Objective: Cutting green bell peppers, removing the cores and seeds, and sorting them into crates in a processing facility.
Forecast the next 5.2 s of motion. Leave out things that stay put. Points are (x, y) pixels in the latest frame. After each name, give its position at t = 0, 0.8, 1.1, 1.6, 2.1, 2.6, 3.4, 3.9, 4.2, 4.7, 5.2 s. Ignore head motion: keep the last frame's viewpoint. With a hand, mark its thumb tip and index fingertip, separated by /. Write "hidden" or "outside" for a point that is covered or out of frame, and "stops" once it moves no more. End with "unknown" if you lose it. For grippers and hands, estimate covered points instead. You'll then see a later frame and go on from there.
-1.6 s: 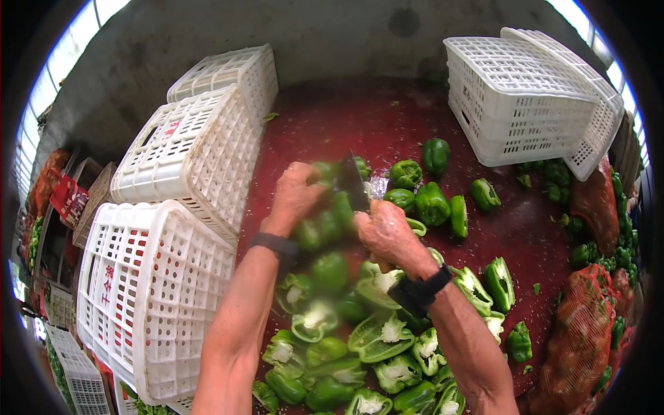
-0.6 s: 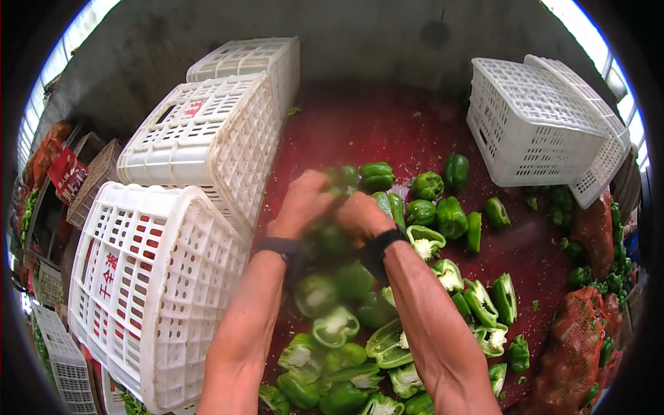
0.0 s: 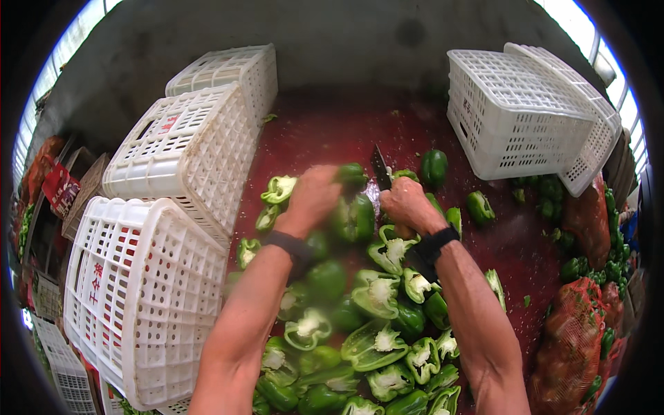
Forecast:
cleaver with wooden handle: (382, 172) (369, 191) (357, 187) (401, 197) (444, 207) (438, 192) (405, 168) (405, 194) (413, 198) (412, 211) (400, 202)
left hand: (337, 185)/(336, 173) (344, 190)/(338, 175) (343, 188)/(336, 173) (346, 191)/(336, 176) (413, 210)/(420, 200) (391, 184)/(392, 174) (389, 184)/(387, 176) (387, 184)/(388, 172) (374, 206)/(375, 196) (380, 208)/(379, 200) (378, 210)/(379, 201)
right hand: (386, 200)/(390, 204) (380, 218)/(389, 233) (364, 218)/(366, 220) (371, 235)/(372, 231) (449, 235)/(448, 245) (444, 224)/(438, 237) (402, 192)/(403, 190) (402, 216)/(403, 219) (415, 230)/(423, 234) (415, 242)/(416, 250) (403, 247)/(406, 242)

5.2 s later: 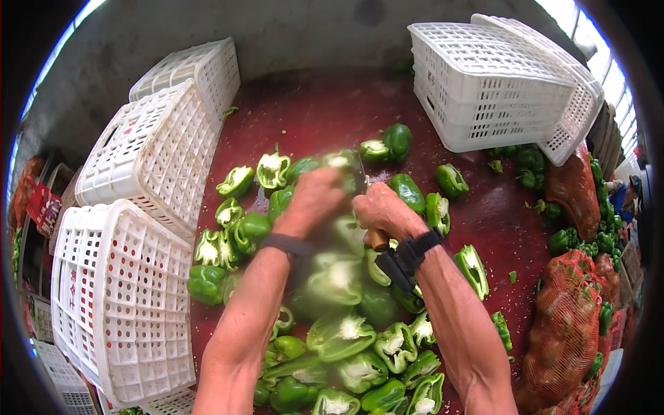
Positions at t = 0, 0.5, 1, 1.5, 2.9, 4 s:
cleaver with wooden handle: (362, 182) (360, 193) (426, 143) (410, 127) (406, 117) (414, 153)
small green bell pepper: (347, 182) (342, 177) (345, 183) (366, 182) stops
dark green bell pepper: (397, 141) (397, 141) (397, 141) (397, 141) (397, 141) (381, 164)
left hand: (339, 191)/(340, 182) (346, 185)/(339, 180) (329, 184)/(325, 177) (348, 189)/(346, 181) (336, 188)/(339, 177) (334, 189)/(337, 179)
right hand: (370, 228)/(372, 222) (364, 223)/(368, 230) (423, 168)/(425, 177) (414, 169)/(417, 156) (412, 136)/(421, 148) (429, 173)/(436, 186)

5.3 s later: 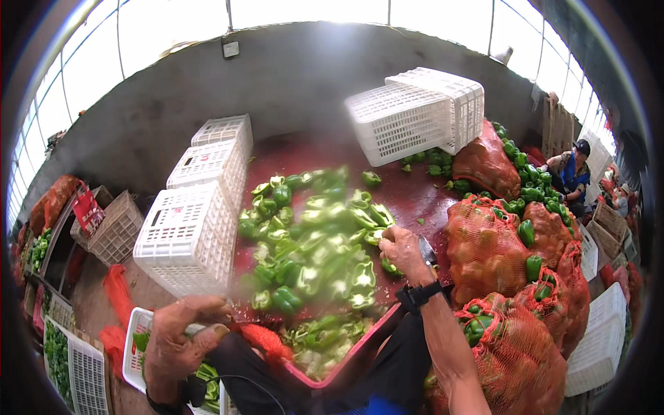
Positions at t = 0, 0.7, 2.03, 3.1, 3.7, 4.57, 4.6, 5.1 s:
cleaver with wooden handle: (427, 252) (427, 252) (427, 252) hidden (427, 251) (322, 255) (317, 266) (311, 325)
green pepper half: hidden hidden hidden (290, 245) (280, 243) (286, 284) (288, 287) (294, 315)
left hand: (222, 329)/(219, 303) (277, 280)/(278, 275) (294, 255)/(298, 266) (284, 246)/(288, 245) (281, 250)/(280, 243) (289, 294)/(278, 281) (292, 298)/(281, 284) (297, 328)/(287, 318)
right hand: (381, 240)/(384, 239) (360, 233)/(364, 230) (296, 279)/(296, 275) (413, 230)/(418, 232) (427, 269)/(434, 266) (341, 286)/(345, 279) (331, 300)/(335, 293) (324, 344)/(327, 339)

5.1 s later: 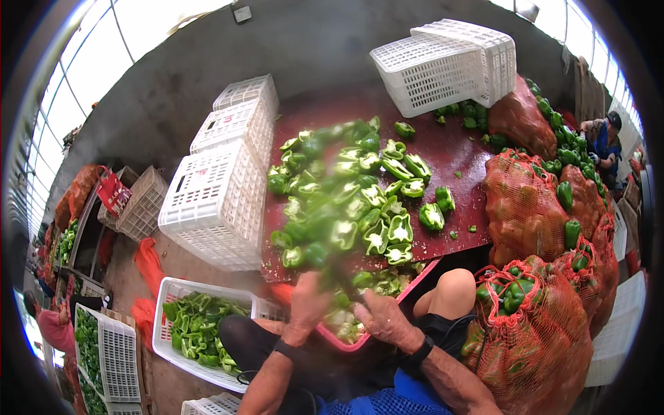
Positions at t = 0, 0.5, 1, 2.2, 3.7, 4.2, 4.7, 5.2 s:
cleaver with wooden handle: (345, 284) (344, 294) (343, 289) (340, 290) (426, 189) stops
green pepper half: (328, 274) (312, 262) (319, 264) (298, 260) (316, 287) (321, 281) (323, 287) (307, 289)
left hand: (331, 288)/(321, 277) (317, 280)/(308, 269) (321, 286)/(310, 273) (295, 274)/(283, 261) (315, 282)/(323, 266) (324, 285)/(325, 267) (324, 292)/(333, 272) (293, 288)/(303, 261)
right hand: (359, 305)/(362, 300) (350, 306)/(361, 305) (348, 311)/(354, 305) (351, 308)/(358, 306) (323, 293)/(320, 284) (322, 288)/(325, 286) (331, 296)/(323, 295) (339, 274)/(338, 275)

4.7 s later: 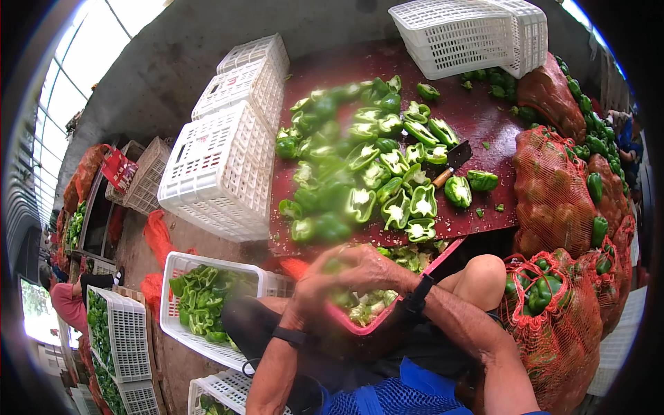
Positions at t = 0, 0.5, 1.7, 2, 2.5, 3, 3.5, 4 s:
green pepper half: (334, 268) (316, 270) (326, 275) (308, 270) (323, 278) (311, 275) (251, 273) (318, 293)
left hand: (335, 275)/(346, 250) (300, 270)/(313, 238) (316, 247)/(325, 242) (285, 249)/(302, 241) (321, 255)/(326, 247) (297, 246)/(303, 242) (228, 250)/(239, 238) (310, 259)/(322, 253)
right hand: (343, 279)/(334, 276) (353, 254)/(352, 255) (334, 275)/(332, 271) (351, 264)/(352, 260) (328, 294)/(328, 286) (319, 308)/(322, 306) (329, 278)/(330, 276) (321, 284)/(311, 265)

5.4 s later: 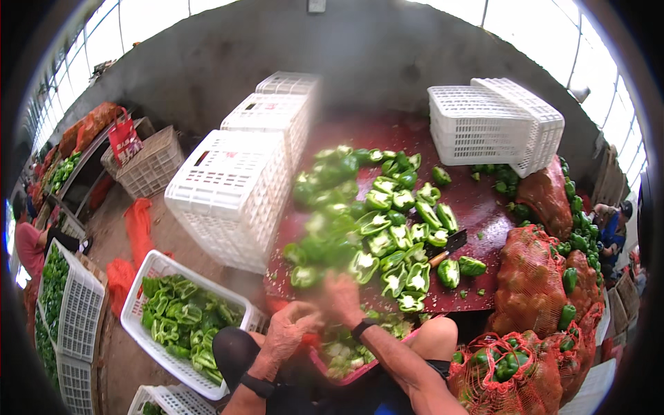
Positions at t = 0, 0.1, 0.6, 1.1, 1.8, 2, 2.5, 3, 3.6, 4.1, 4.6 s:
green pepper half: (333, 270) (331, 277) (307, 297) (327, 315) (324, 317) (326, 317) (324, 317) (313, 318) (232, 289) hidden hidden
small green pepper half: (304, 276) (304, 276) (304, 276) (304, 276) (304, 276) (304, 276) (304, 276) (304, 276) (304, 276) (308, 275) (305, 297)
left hand: (314, 315)/(314, 308) (311, 312)/(311, 307) (281, 287)/(301, 279) (315, 298)/(324, 293) (328, 304)/(327, 298) (326, 304)/(327, 297) (325, 321)/(322, 303) (307, 305)/(310, 295) (229, 290)/(221, 273) (190, 297)/(185, 284) (291, 299)/(290, 294)
right hand: (328, 291)/(332, 274) (328, 290)/(333, 273) (325, 304)/(313, 301) (336, 312)/(337, 306) (325, 309)/(325, 304) (323, 310)/(326, 303) (342, 300)/(330, 296) (328, 317)/(326, 313) (334, 308)/(333, 312) (312, 276)/(320, 273) (305, 290)/(317, 288)

